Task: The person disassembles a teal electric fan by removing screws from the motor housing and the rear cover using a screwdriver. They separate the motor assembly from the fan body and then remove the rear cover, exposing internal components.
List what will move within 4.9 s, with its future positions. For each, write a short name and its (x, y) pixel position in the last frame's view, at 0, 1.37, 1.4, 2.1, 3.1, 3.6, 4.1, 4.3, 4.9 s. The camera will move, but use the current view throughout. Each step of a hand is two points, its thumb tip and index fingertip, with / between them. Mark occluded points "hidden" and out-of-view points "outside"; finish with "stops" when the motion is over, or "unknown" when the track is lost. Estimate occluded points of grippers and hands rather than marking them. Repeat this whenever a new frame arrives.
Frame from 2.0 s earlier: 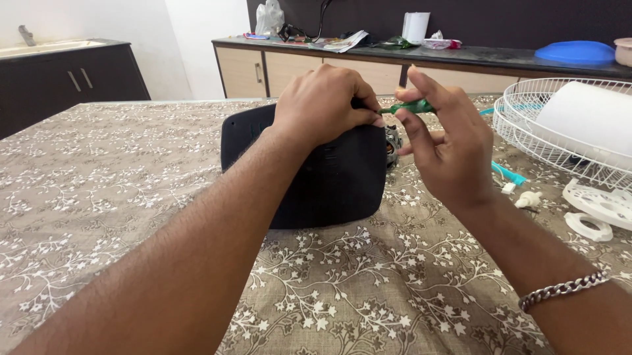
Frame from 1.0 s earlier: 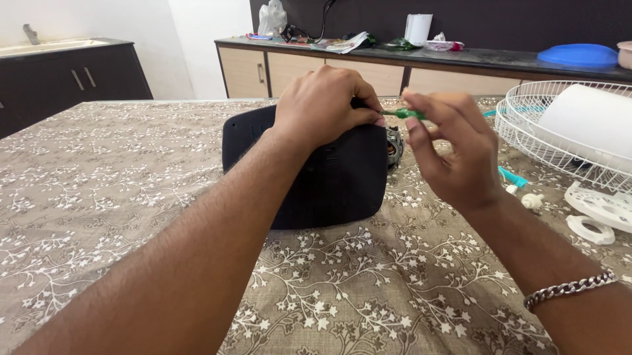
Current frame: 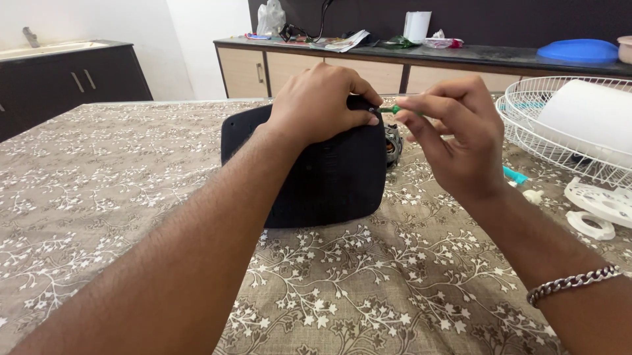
green screwdriver: (397, 109) (401, 111) (401, 111) (405, 102) (393, 147) (410, 144) (444, 162) (455, 158) (454, 170)
left hand: (373, 124)/(376, 102) (371, 121)/(374, 108) (371, 120)/(373, 108) (372, 120)/(373, 108) (385, 118)/(369, 107) (403, 118)/(380, 113) (413, 188)/(402, 171) (414, 174)/(386, 155) (225, 117)/(205, 116)
right hand: (401, 110)/(402, 89) (398, 124)/(400, 104) (398, 127)/(400, 108) (399, 113)/(404, 90) (380, 153)/(376, 162) (392, 148)/(378, 157) (416, 163)/(407, 178) (434, 165)/(427, 176) (450, 192)/(450, 188)

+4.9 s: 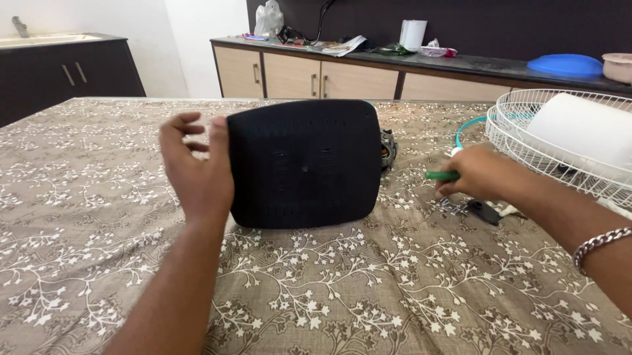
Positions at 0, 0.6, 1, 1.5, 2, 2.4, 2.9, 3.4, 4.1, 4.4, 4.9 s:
green screwdriver: (444, 176) (438, 139) (420, 146) (417, 146) (424, 155) (395, 169) (385, 173) (385, 168) (340, 165) (342, 186) (348, 183)
black vented base cover: (304, 166) (319, 162) (327, 159) (326, 162) (319, 170) (131, 170) (113, 219) (112, 253) stops
teal fan body: hidden hidden hidden hidden (326, 156) (326, 156) (326, 156) (326, 156) (332, 158) (338, 158) (328, 126)
white cylindrical capacitor: hidden hidden hidden hidden hidden (303, 169) (303, 169) (303, 169) (303, 169) (312, 166) (304, 145)
left hand: (219, 118)/(199, 117) (243, 120)/(243, 119) (266, 115)/(247, 124) (281, 133)/(254, 142) (265, 152)/(243, 148) (86, 141)/(82, 140) (97, 249)/(96, 246) (161, 272)/(149, 250) (303, 174)/(251, 168) (309, 173)/(298, 172) (261, 167)/(296, 157)
right hand: (440, 196)/(440, 193) (418, 143)/(416, 156) (385, 157)/(401, 160) (379, 159)/(396, 161) (383, 170)/(394, 170) (376, 173)/(385, 190) (369, 181)/(371, 192) (377, 162)/(361, 165) (350, 173)/(351, 172) (350, 186)/(332, 180) (350, 185)/(355, 166)

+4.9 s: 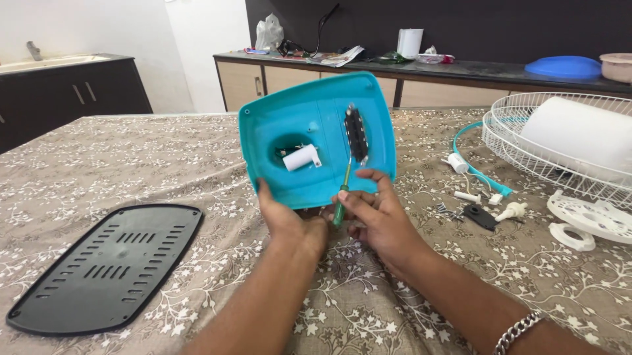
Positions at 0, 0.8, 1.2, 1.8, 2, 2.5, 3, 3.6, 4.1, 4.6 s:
green screwdriver: (344, 192) (355, 149) (374, 163) (371, 178) (369, 180) (366, 182) (353, 178) (348, 179) (348, 169) (344, 170)
teal fan body: (318, 140) (317, 145) (333, 153) (326, 150) (328, 152) (329, 154) (329, 156) (331, 156) (328, 155) (323, 155)
white cylindrical capacitor: (300, 158) (301, 156) (317, 163) (308, 164) (310, 165) (311, 165) (314, 167) (315, 165) (330, 192) (313, 184)
left hand: (260, 180)/(294, 169) (294, 170)/(312, 166) (326, 179)/(316, 173) (323, 181)/(313, 178) (325, 181)/(315, 177) (326, 180)/(316, 177) (328, 181)/(311, 175) (325, 176)/(307, 170) (319, 176)/(304, 173) (331, 186)/(304, 176)
right hand: (345, 194)/(349, 175) (339, 164)/(344, 155) (351, 165)/(360, 159) (343, 174)/(366, 174) (343, 176)/(364, 176) (337, 180)/(356, 176) (333, 182)/(357, 155) (332, 185)/(326, 164) (347, 174)/(343, 158) (342, 175)/(341, 151)

